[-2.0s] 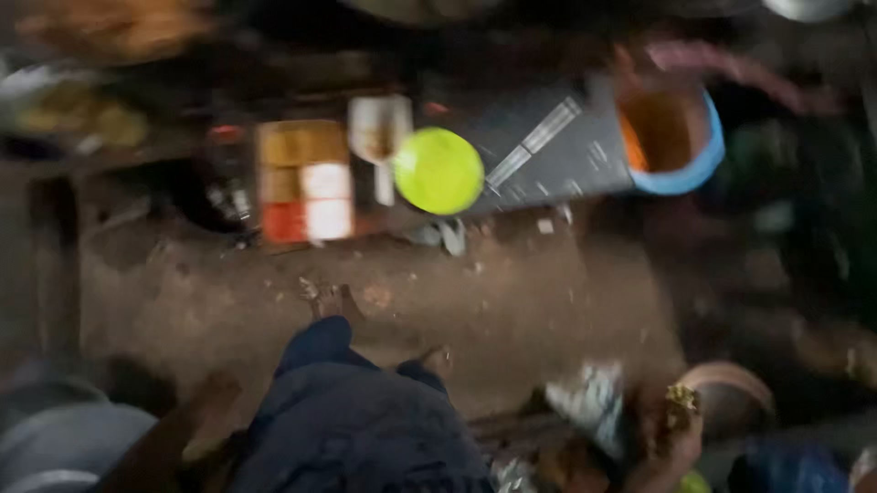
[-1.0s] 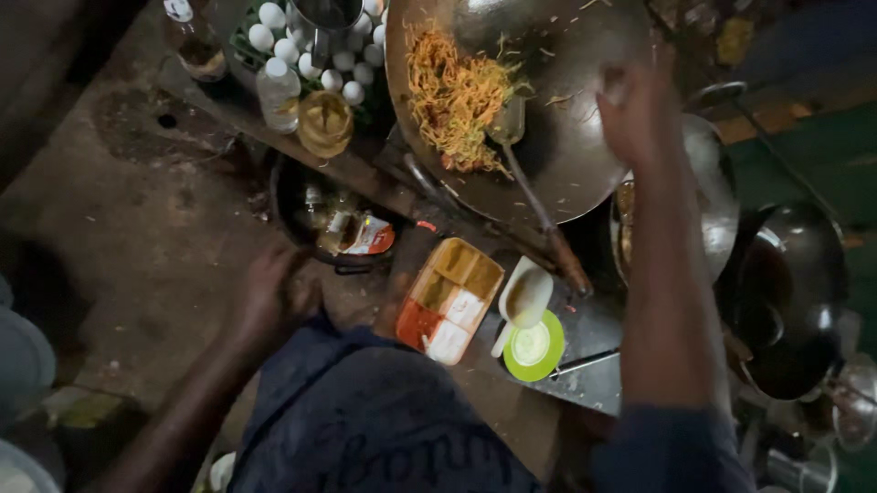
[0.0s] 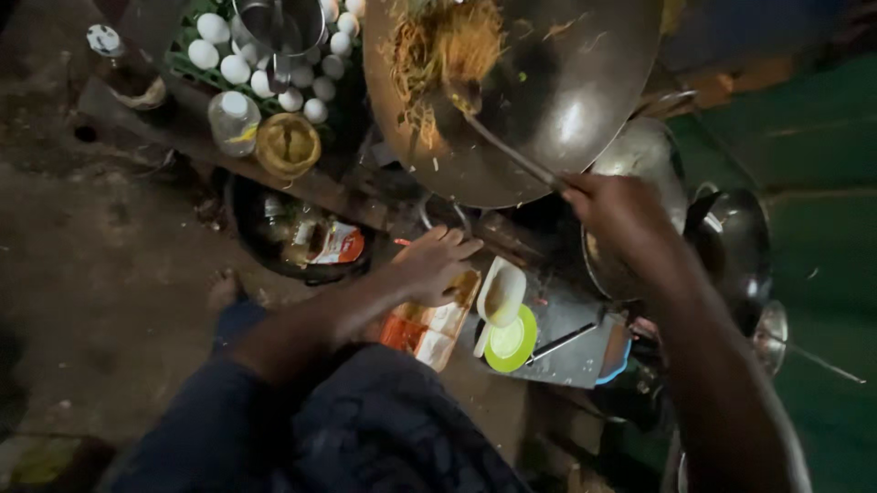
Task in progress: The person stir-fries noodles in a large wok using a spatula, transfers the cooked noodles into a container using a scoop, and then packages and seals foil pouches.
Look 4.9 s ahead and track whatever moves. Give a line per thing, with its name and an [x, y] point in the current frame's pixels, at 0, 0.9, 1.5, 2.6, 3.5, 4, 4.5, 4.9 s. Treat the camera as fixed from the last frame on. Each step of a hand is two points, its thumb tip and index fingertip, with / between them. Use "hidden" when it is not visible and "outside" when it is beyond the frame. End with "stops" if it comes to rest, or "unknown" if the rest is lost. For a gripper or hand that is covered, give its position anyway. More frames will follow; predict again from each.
long metal spatula with wooden handle: [521, 157] [512, 176] [586, 126] [658, 224] [547, 244] [521, 168] [516, 169] [579, 117]
large steel wok: [510, 68] [517, 77] [523, 72] [545, 61] [545, 64] [526, 57] [528, 50] [529, 67]
pile of fried noodles: [441, 52] [504, 49] [480, 51] [466, 67] [466, 67] [443, 47] [458, 22] [434, 34]
left hand: [453, 305]/[472, 276] [468, 299]/[472, 277] [449, 306]/[458, 279] [448, 252]/[462, 227] [458, 287]/[451, 263] [468, 294]/[489, 252] [473, 290]/[487, 262] [459, 304]/[466, 279]
right hand: [582, 216]/[594, 224] [530, 221]/[535, 230] [610, 183]/[623, 174] [684, 215]/[712, 249] [600, 230]/[597, 238] [550, 205]/[555, 203] [528, 202]/[542, 216] [593, 198]/[608, 177]

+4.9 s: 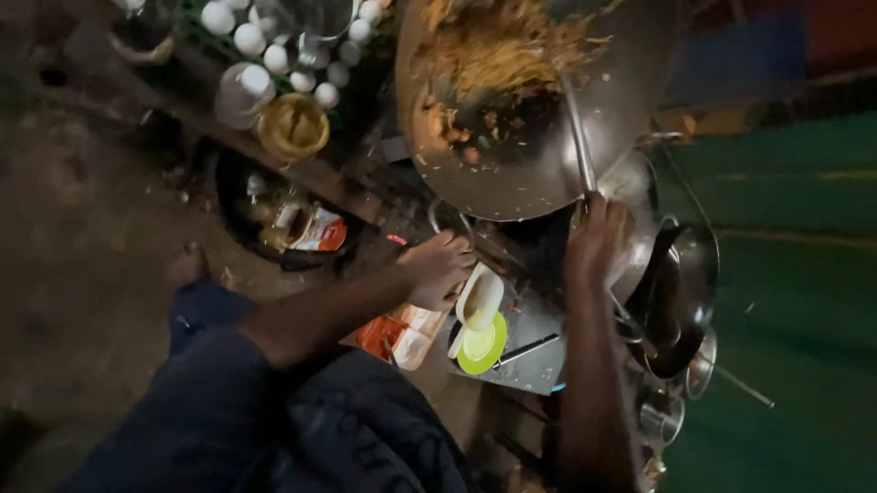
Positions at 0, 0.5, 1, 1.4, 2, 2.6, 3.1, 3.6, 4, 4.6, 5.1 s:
long metal spatula with wooden handle: [577, 134] [746, 122] [596, 115] [609, 228] [563, 231] [499, 159] [497, 166] [615, 139] [620, 212] [618, 218] [534, 151]
large steel wok: [537, 79] [550, 88] [535, 92] [549, 84] [550, 76] [550, 92] [517, 74] [534, 93] [525, 98] [541, 88] [532, 85]
pile of fried noodles: [500, 52] [487, 80] [487, 80] [487, 80] [487, 80] [529, 47] [495, 74] [546, 64] [496, 88] [496, 88] [486, 74]
left hand: [451, 303]/[459, 279] [445, 302]/[445, 283] [444, 301]/[440, 279] [452, 285]/[445, 265] [448, 303]/[450, 281] [453, 294]/[455, 276] [476, 295]/[476, 280] [461, 308]/[467, 291] [460, 310]/[461, 294] [454, 302]/[445, 277] [453, 302]/[449, 284]
right hand: [591, 215]/[607, 198] [708, 145]/[711, 160] [673, 176]/[693, 178] [633, 211]/[646, 211] [627, 238]/[618, 242] [541, 203]/[529, 194] [546, 225]/[549, 211] [600, 214]/[623, 211] [673, 255]/[673, 259] [689, 256]/[694, 260] [610, 229]/[616, 240]

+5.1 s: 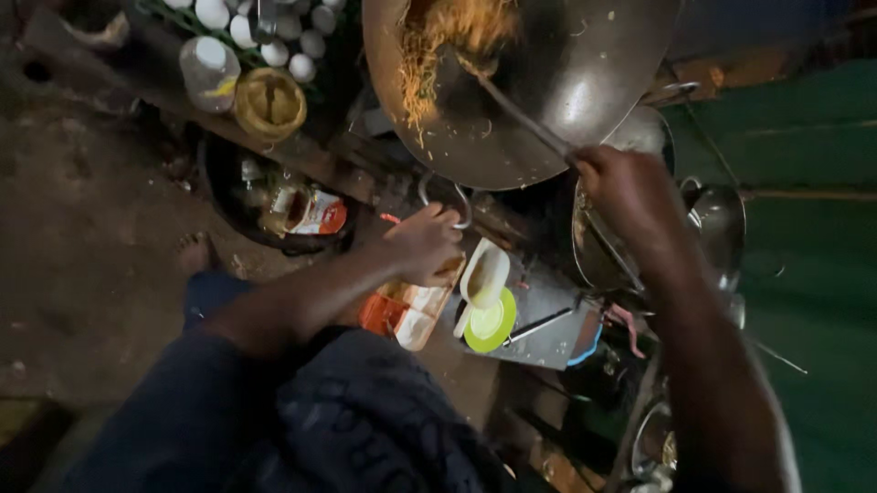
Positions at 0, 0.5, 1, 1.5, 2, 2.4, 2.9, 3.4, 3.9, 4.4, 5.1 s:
long metal spatula with wooden handle: [528, 120] [500, 150] [505, 214] [549, 105] [513, 193] [518, 194] [527, 194] [517, 198] stops
large steel wok: [521, 48] [541, 34] [544, 39] [534, 47] [499, 82] stops
pile of fried noodles: [452, 34] [477, 8] [477, 8] [519, 9] [473, 78] [462, 67] stops
pinch of noodles: hidden hidden hidden hidden hidden hidden hidden hidden hidden [625, 105] [474, 403]
left hand: [444, 286]/[440, 267] [442, 286]/[438, 262] [462, 287]/[466, 268] [458, 287]/[455, 271] [392, 255]/[383, 214] [402, 217]/[404, 226] [397, 225]/[385, 226] [130, 319]/[116, 324] [82, 362]/[74, 365] [353, 138]/[407, 150] [490, 360]/[530, 380]
right hand: [600, 197]/[610, 209] [559, 182]/[557, 177] [551, 230]/[550, 220] [535, 160]/[541, 166] [483, 281]/[504, 268] [468, 287]/[492, 276] [511, 273]/[510, 265] [528, 107]/[529, 89] [492, 50]/[497, 35] [641, 114]/[655, 98] [534, 465]/[550, 462]

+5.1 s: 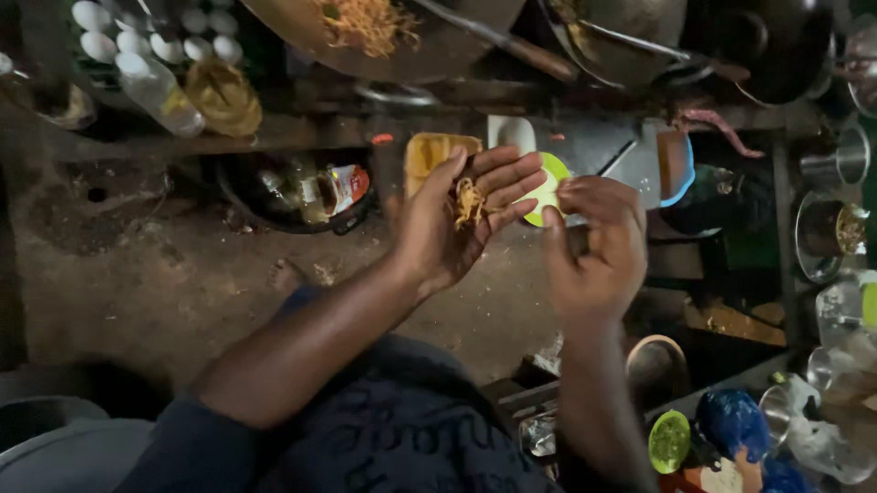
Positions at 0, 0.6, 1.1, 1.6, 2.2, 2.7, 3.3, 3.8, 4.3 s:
pinch of noodles: [469, 203] [661, 413] outside hidden hidden hidden hidden hidden hidden
dark cloth: hidden hidden [744, 204] [744, 204] [744, 204] [744, 204] [744, 204] [766, 190] [785, 243]
left hand: [453, 149]/[515, 153] outside/[809, 454] [627, 360]/[630, 301] [547, 304]/[545, 272] [543, 313]/[538, 302] [603, 261]/[598, 241] [724, 217]/[721, 207] [775, 207]/[762, 203] [834, 224]/[818, 216]
right hand: [541, 214]/[555, 202] [709, 407]/[701, 365] [862, 465]/[863, 430] outside [585, 415]/[587, 407] [703, 360]/[713, 352] [755, 261]/[760, 257] [786, 201]/[782, 203] [802, 219]/[798, 225]

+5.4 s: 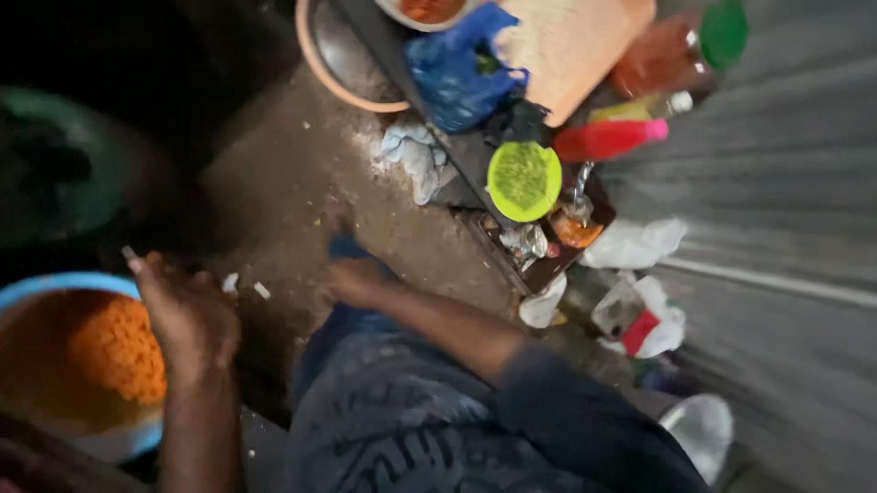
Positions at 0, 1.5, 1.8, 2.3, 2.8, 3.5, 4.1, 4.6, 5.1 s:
silver foil pouch: hidden hidden hidden [569, 179] [502, 337] [527, 375] outside outside outside
left hand: [136, 270]/[160, 253] [484, 388]/[465, 401] [469, 419]/[454, 432] [481, 416]/[474, 420] [559, 398]/[543, 385] [583, 472]/[564, 468] outside outside outside
right hand: [320, 293]/[320, 297] [590, 212]/[591, 214] [577, 182]/[581, 179] [598, 183]/[604, 179] [549, 371]/[540, 354] [587, 453]/[586, 456] outside outside outside

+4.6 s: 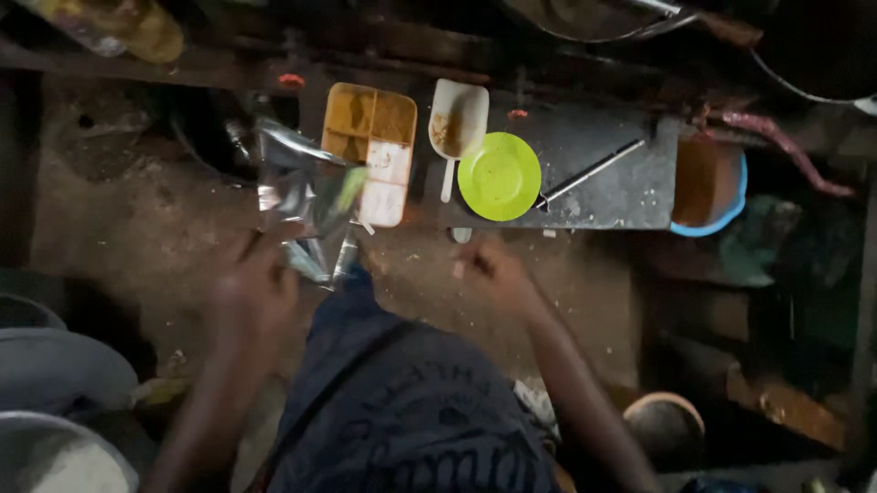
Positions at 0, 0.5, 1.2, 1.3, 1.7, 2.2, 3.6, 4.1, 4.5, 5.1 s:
silver foil pouch: [310, 203] [391, 210] [452, 177] [461, 172] [435, 163] stops
white plastic scoop: [458, 119] [469, 127] [440, 126] [348, 114] outside outside outside outside outside outside
left hand: [285, 268]/[296, 227] [344, 182]/[359, 157] [493, 217]/[487, 191] [434, 194]/[431, 175] [123, 139]/[150, 143] [5, 42]/[24, 43] outside outside outside outside
right hand: [460, 273]/[460, 253] [458, 188]/[459, 184] [488, 229]/[480, 207] [453, 212]/[448, 176] outside outside outside outside outside outside

